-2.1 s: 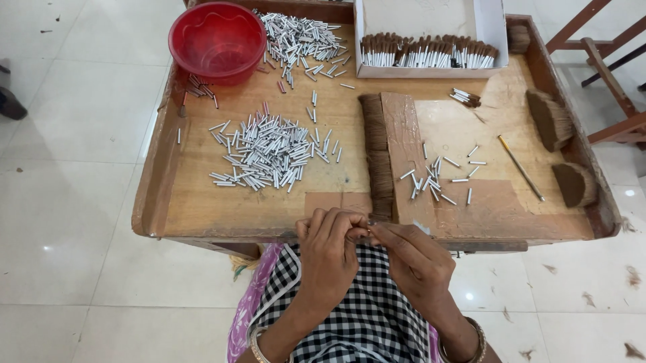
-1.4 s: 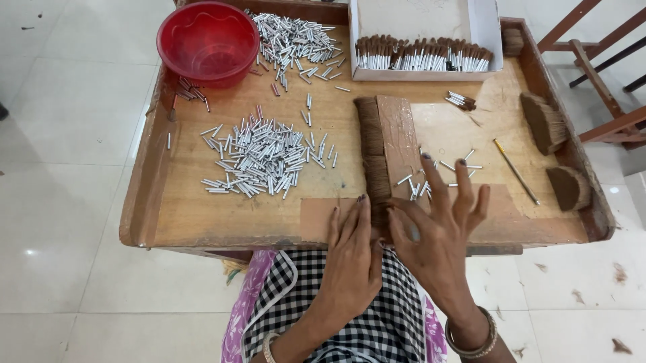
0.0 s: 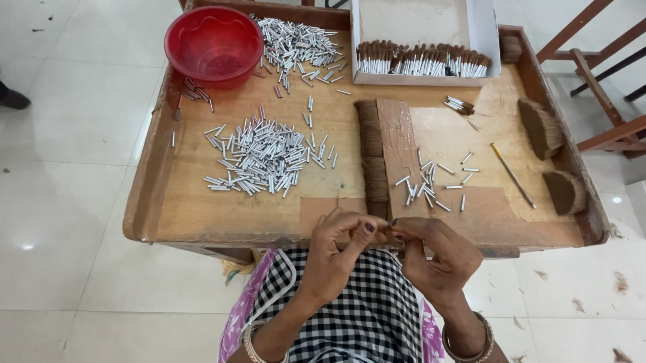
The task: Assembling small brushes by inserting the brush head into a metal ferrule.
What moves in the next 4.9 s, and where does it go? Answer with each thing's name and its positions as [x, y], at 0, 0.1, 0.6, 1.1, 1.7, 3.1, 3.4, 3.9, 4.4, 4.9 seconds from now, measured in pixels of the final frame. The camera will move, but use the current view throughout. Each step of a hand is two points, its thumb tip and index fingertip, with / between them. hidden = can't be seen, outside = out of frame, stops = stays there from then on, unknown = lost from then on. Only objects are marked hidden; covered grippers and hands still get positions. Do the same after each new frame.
brown bristle tuft: [385, 231] [383, 232] [367, 224] [377, 233] hidden hidden hidden hidden hidden hidden
silver metal ferrule: hidden hidden [289, 189] [366, 232] [355, 228] hidden hidden hidden hidden hidden
brown bristle tuft: hidden hidden hidden hidden hidden [375, 209] [379, 212] [385, 223] [379, 219] [376, 213]
left hand: [374, 227]/[383, 229] [379, 234]/[377, 229] [286, 196]/[281, 192] [354, 230]/[356, 229] [338, 233]/[340, 224] [370, 222]/[368, 196] [374, 217]/[371, 203] [381, 229]/[379, 225] [373, 222]/[370, 219] [365, 231]/[353, 192]
right hand: [413, 228]/[401, 222] [409, 229]/[396, 223] [386, 225]/[373, 220] [387, 229]/[383, 220] [376, 237]/[366, 217] [380, 211]/[381, 205] [386, 217]/[387, 212] [393, 237]/[395, 220] [412, 224]/[414, 206] [385, 215]/[388, 203]

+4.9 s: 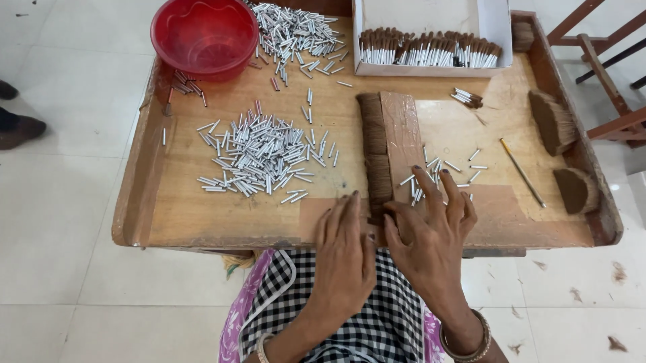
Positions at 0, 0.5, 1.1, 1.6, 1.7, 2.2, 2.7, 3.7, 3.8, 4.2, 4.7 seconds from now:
brown bristle tuft: [376, 217] [379, 213] [396, 225] [395, 231] [378, 229] [368, 229] [382, 239] hidden hidden hidden hidden
silver metal ferrule: hidden hidden hidden hidden hidden [295, 196] [375, 244] [371, 236] [368, 236] [370, 237] [382, 250]
left hand: [366, 236]/[353, 195] [376, 216]/[373, 203] [385, 228]/[385, 221] [383, 238]/[382, 234] [372, 233]/[373, 232] [289, 200]/[287, 195] [367, 237]/[366, 238] [357, 232]/[356, 232] [356, 236]/[357, 231] [359, 237]/[360, 234] [369, 245]/[374, 247]
right hand: [386, 219]/[390, 206] [384, 216]/[386, 209] [405, 236]/[406, 219] [410, 234]/[405, 219] [397, 230]/[390, 220] [383, 231]/[373, 226] [394, 240]/[393, 238] [388, 241]/[382, 217] [384, 236]/[381, 225] [385, 241]/[386, 232] [399, 251]/[393, 247]

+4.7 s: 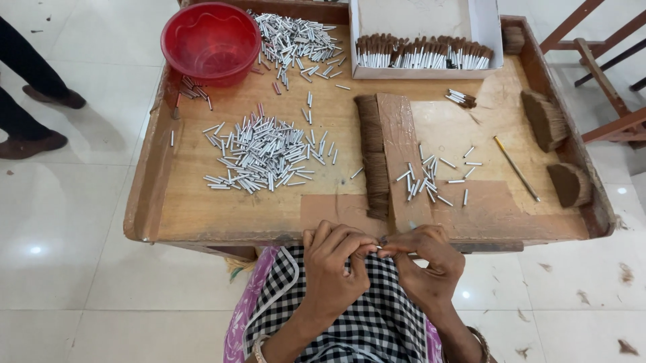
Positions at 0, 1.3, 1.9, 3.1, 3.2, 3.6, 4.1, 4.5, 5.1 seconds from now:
brown bristle tuft: hidden [396, 222] [390, 236] [389, 221] [363, 221] [346, 210] [351, 210] [350, 211] [369, 232]
left hand: [365, 241]/[369, 244] [385, 220]/[387, 207] [378, 235]/[381, 232] [350, 211]/[350, 183] [331, 222]/[329, 191] [346, 254]/[331, 213] [350, 255]/[331, 211] [331, 235]/[312, 193] [358, 231]/[356, 234]
right hand: [395, 248]/[388, 244] [399, 229]/[404, 220] [412, 232]/[400, 227] [390, 228]/[391, 220] [373, 227]/[375, 219] [361, 219]/[357, 199] [363, 230]/[368, 198] [372, 209]/[361, 204] [381, 232]/[374, 225]

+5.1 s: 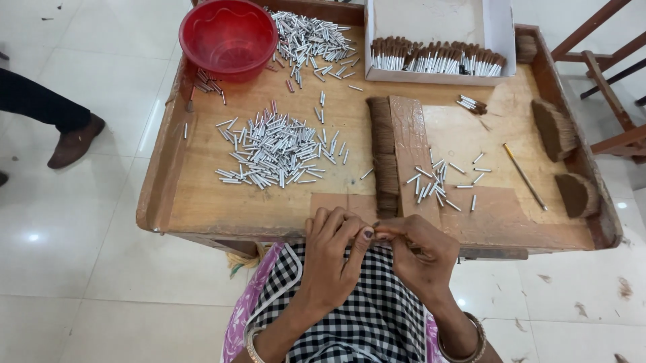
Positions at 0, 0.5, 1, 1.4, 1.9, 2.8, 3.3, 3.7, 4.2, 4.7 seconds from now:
silver metal ferrule: hidden hidden [355, 215] [379, 236] [374, 231] [383, 250] hidden hidden hidden hidden
brown bristle tuft: hidden hidden hidden hidden hidden hidden [389, 203] [390, 206] [384, 223] [376, 225]
left hand: [365, 229]/[362, 232] [366, 236]/[363, 238] [343, 214]/[342, 210] [376, 232]/[371, 233] [363, 227]/[362, 228] [375, 242]/[372, 244] [380, 223]/[378, 192] [386, 215]/[383, 203] [380, 223]/[377, 221] [375, 230]/[372, 231]
right hand: [387, 231]/[381, 224] [385, 238]/[376, 230] [389, 230]/[385, 223] [398, 237]/[395, 230] [398, 239]/[390, 223] [408, 248]/[396, 246] [395, 211]/[394, 203] [395, 216]/[396, 207] [387, 237]/[394, 205] [392, 226]/[385, 216]

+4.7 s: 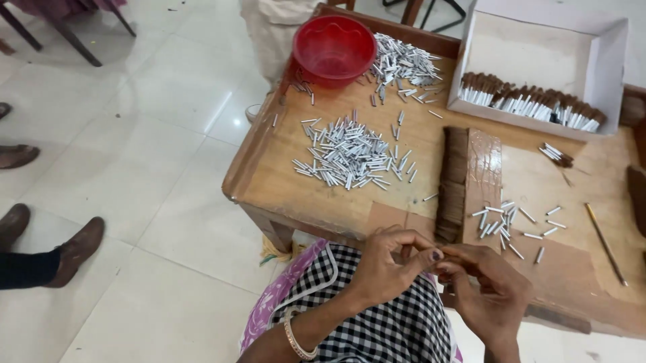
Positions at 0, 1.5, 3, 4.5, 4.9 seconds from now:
silver metal ferrule: hidden [438, 255] [442, 267] [496, 193] [496, 193]
left hand: [442, 258]/[436, 258] [420, 249]/[425, 245] [427, 259]/[432, 261] [453, 246]/[458, 231] [456, 257]/[450, 255]
right hand: [458, 259]/[454, 247] [462, 265]/[455, 252] [458, 273]/[454, 262] [466, 261]/[472, 256] [479, 271]/[473, 259]

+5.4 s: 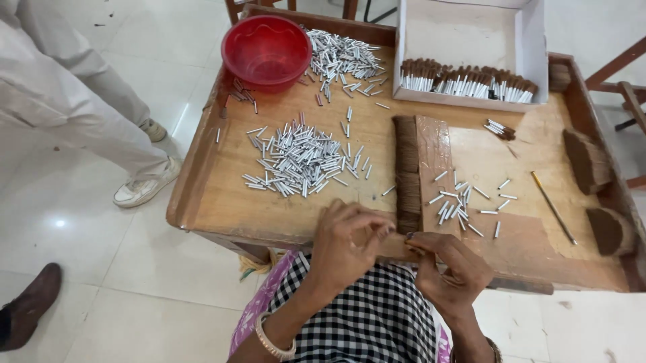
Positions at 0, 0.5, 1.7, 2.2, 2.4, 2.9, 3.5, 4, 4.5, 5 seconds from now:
silver metal ferrule: hidden [397, 239] [392, 246] [384, 242] [391, 253] [394, 257] [396, 262] [399, 265] [409, 268] hidden
left hand: [386, 230]/[383, 222] [387, 237]/[389, 234] [378, 242]/[378, 242] [375, 242]/[377, 240] [384, 248]/[382, 251] [385, 253]/[386, 255] [381, 257]/[387, 261] [382, 259]/[390, 262] [396, 263]/[399, 265] [371, 202]/[381, 172]
right hand: [430, 246]/[416, 237] [413, 247]/[412, 239] [411, 250]/[407, 228] [401, 265]/[410, 243] [412, 253]/[406, 246] [406, 260]/[406, 254] [410, 265]/[406, 259] [415, 266]/[409, 262] [425, 270]/[418, 264] [449, 188]/[450, 178]

